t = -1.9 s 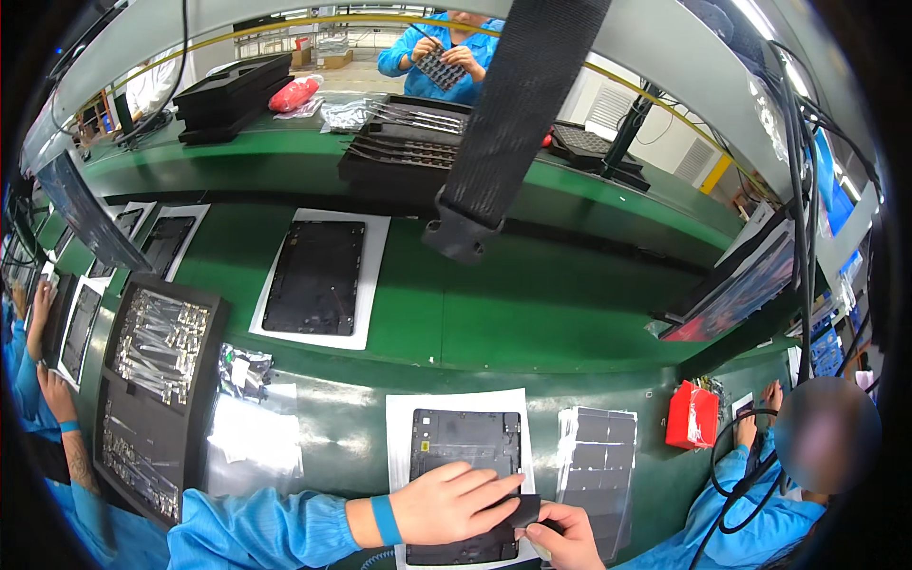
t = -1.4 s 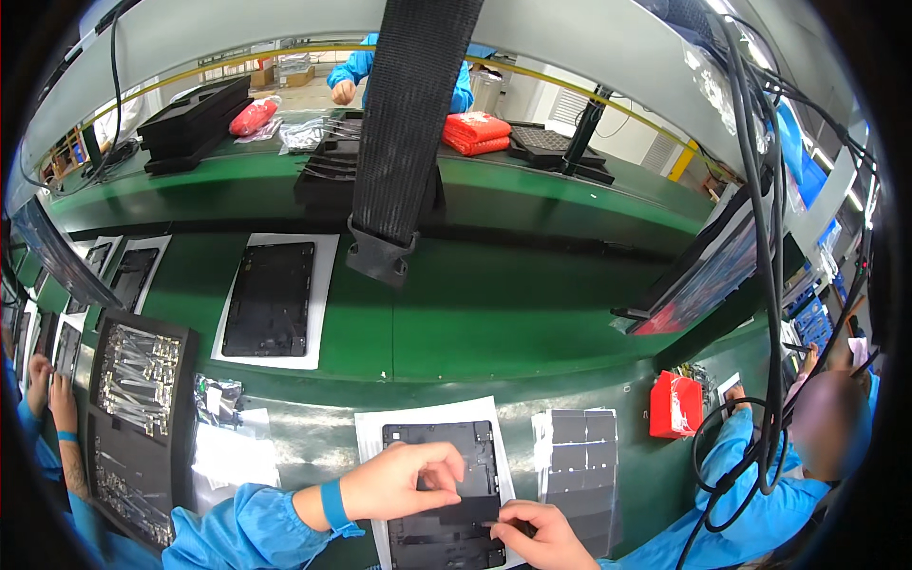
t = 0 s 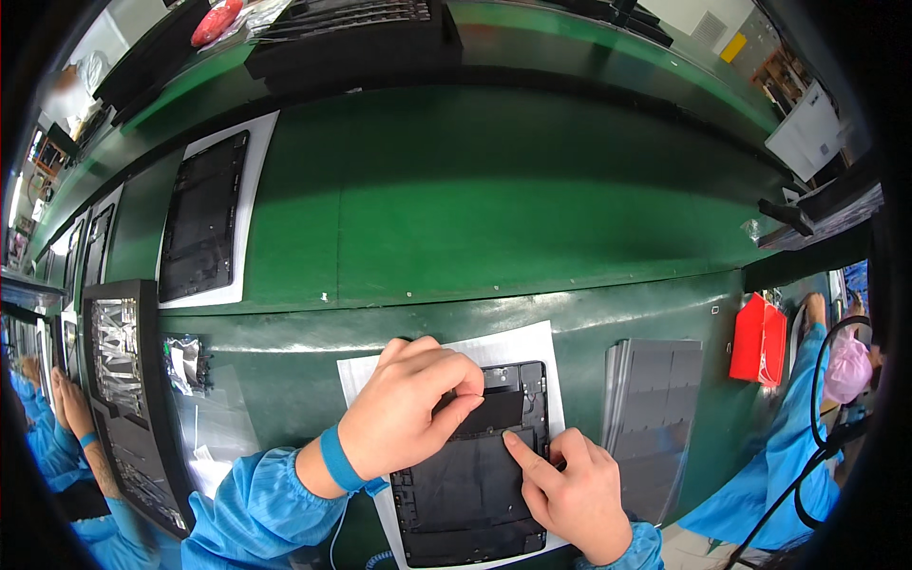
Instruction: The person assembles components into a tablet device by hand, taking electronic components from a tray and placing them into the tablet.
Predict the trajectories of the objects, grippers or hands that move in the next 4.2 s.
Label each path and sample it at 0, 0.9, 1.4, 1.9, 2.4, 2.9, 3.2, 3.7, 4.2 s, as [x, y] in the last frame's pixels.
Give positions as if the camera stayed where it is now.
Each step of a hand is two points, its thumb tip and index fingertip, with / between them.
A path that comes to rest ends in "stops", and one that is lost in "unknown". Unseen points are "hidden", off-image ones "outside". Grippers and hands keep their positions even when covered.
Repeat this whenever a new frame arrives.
black adhesive strip: [489, 412] [488, 409] [472, 409] [463, 411] [463, 411] [463, 411] [463, 411] [463, 411] hidden
small black and white pressing tool: hidden hidden hidden hidden [558, 418] [450, 395] [549, 392] [560, 469] [591, 482]
left hand: [472, 400]/[469, 400] [473, 407]/[486, 398] [470, 405]/[493, 373] [483, 410]/[500, 342] [498, 408]/[513, 341] [431, 325]/[451, 293] [442, 334]/[461, 317] [477, 368]/[463, 341] [475, 370]/[453, 361]
right hand: [534, 475]/[506, 440] [528, 469]/[511, 427] [526, 460]/[513, 414] [558, 426]/[553, 365] [560, 412]/[557, 409] [435, 412]/[451, 415] [537, 393]/[551, 398] [553, 464]/[559, 419] [567, 479]/[597, 435]

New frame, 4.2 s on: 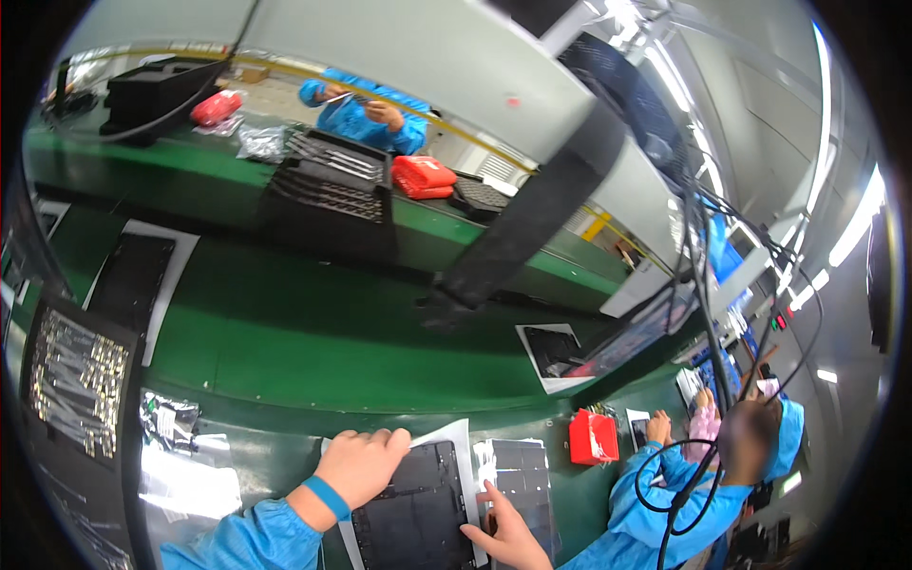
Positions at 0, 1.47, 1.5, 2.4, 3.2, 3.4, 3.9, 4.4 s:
black tablet shell on white sheet: [410, 513] [327, 323] stops
black tablet shell on white sheet: [556, 352] [529, 341] [525, 337] [475, 401] [384, 498] [390, 495] [405, 502] [411, 519]
left hand: [402, 454]/[389, 449] [335, 423]/[338, 417] [331, 421]/[334, 417] [420, 414]/[408, 403] [336, 471]/[351, 455] [324, 464]/[339, 451] [348, 445]/[362, 425] [404, 458]/[409, 445]
right hand: [471, 525]/[483, 491] [509, 364]/[515, 358] [504, 364]/[509, 359] [448, 458]/[461, 448] [438, 545]/[426, 535] [427, 556]/[418, 549] [452, 508]/[461, 456] [453, 514]/[464, 451]

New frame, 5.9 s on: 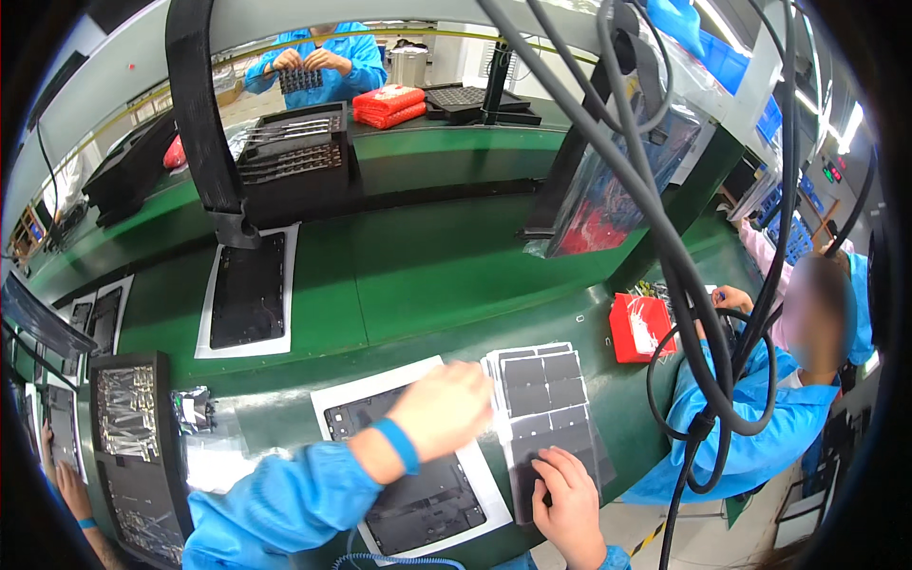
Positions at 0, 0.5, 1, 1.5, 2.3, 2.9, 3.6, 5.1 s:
black adhesive strip: hidden hidden [578, 378] [464, 487] [390, 414] [401, 419] stops
small black and white pressing tool: [546, 497] [552, 498] [554, 490] [498, 512] hidden hidden hidden hidden
left hand: [485, 414]/[480, 396] [541, 417]/[550, 381] [553, 414]/[556, 397] [443, 510]/[452, 482] [389, 414]/[383, 404] [398, 424]/[395, 414] [399, 425]/[396, 417] [395, 433]/[409, 415]
right hand: [538, 485]/[535, 468] [550, 486]/[547, 459] [553, 481]/[549, 453] [475, 501]/[467, 501] [460, 465]/[431, 440] [462, 471]/[429, 447] [463, 471]/[429, 444] [449, 467]/[424, 436]

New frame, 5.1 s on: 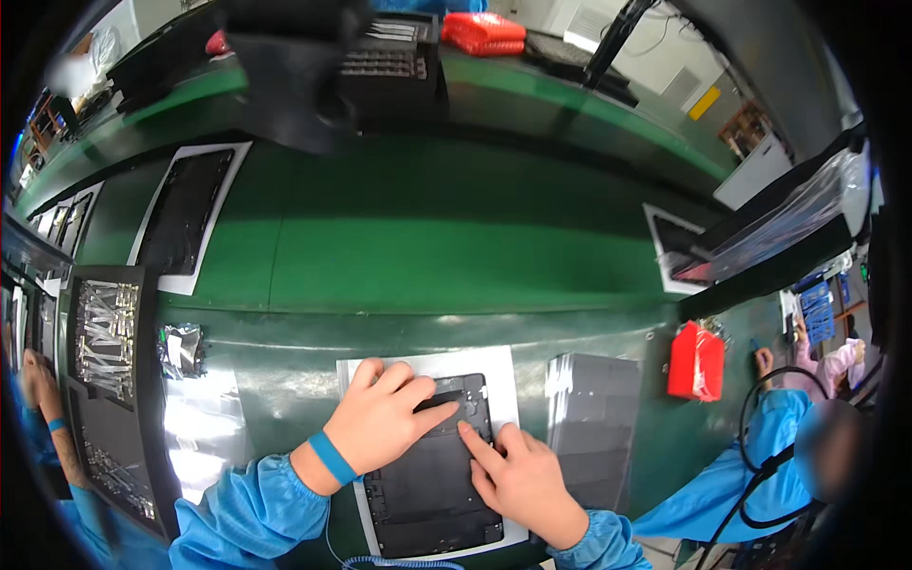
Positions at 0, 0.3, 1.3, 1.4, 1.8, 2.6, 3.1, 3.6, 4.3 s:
black tablet shell on white sheet: [430, 467] [430, 467] [430, 467] [430, 467] [430, 467] [404, 490] [333, 467] [318, 217] [273, 248]
black tablet shell on white sheet: [681, 251] [681, 251] [681, 251] [681, 251] [681, 251] [681, 251] [681, 251] [681, 251] [643, 247]
small black and white pressing tool: hidden hidden [478, 385] [440, 396] [493, 400] [556, 457] hidden hidden hidden
left hand: [426, 420]/[449, 404] [430, 419]/[449, 373] [442, 390]/[457, 338] [425, 366]/[439, 320] [404, 351]/[419, 333] [423, 380]/[409, 368] [349, 314]/[329, 295] [376, 341]/[378, 338] [365, 345]/[369, 344]
right hand: [476, 468]/[460, 431] [486, 459]/[469, 416] [457, 402]/[472, 409] [421, 414]/[435, 418] [483, 402]/[495, 407] [544, 454]/[535, 428] [527, 372]/[523, 370] [463, 218]/[478, 215] [599, 252]/[612, 237]

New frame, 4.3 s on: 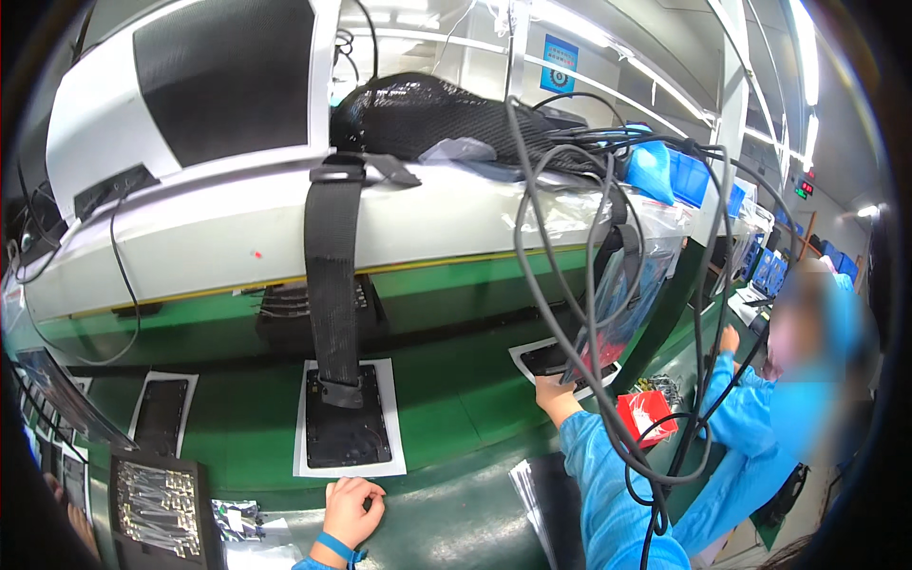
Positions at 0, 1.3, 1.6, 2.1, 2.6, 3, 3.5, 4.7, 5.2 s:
black tablet shell on white sheet: [564, 362] [445, 560] [459, 549] [452, 546] [452, 546] [452, 546] [452, 546] [450, 548] outside
black adhesive strip: hidden hidden hidden hidden [542, 482] [581, 456] outside outside outside
small black and white pressing tool: hidden outside outside [588, 565] [596, 565] outside hidden hidden outside
left hand: [377, 500]/[380, 499] [431, 511]/[439, 497] [452, 510]/[459, 497] [580, 498]/[592, 466] [587, 483]/[586, 475] [552, 480]/[551, 469] outside outside outside
right hand: [539, 381]/[545, 364] outside/[532, 566] outside [582, 559]/[577, 544] [592, 558]/[585, 542] outside/[549, 566] outside outside outside

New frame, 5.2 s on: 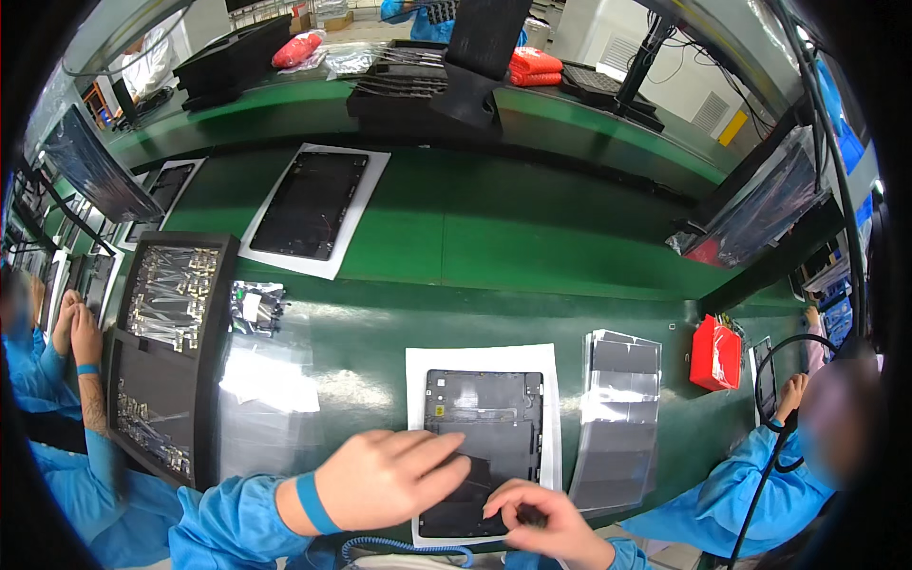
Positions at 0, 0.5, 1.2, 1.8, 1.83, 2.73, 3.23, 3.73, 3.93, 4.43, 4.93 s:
black adhesive strip: [465, 484] [492, 479] [509, 405] [511, 410] [511, 410] [510, 409] [510, 411] [510, 414] [510, 414] [512, 413] [508, 402]
small black and white pressing tool: [529, 516] [536, 488] hidden hidden hidden hidden hidden hidden hidden hidden hidden
left hand: [434, 479]/[458, 462] [482, 474]/[497, 454] [502, 398]/[508, 395] [503, 404]/[510, 399] [503, 404]/[510, 399] [502, 404]/[508, 399] [502, 404]/[508, 402] [501, 406]/[508, 402] [502, 406]/[509, 403] [502, 414]/[513, 406] [495, 414]/[517, 406]
right hand: [506, 528]/[487, 513] [512, 490]/[524, 488] [534, 469]/[516, 441] [531, 471]/[515, 444] [531, 471]/[514, 444] [530, 470]/[514, 443] [530, 471]/[514, 444] [533, 471]/[517, 438] [533, 471]/[516, 437] [531, 470]/[515, 434] [530, 456]/[523, 420]

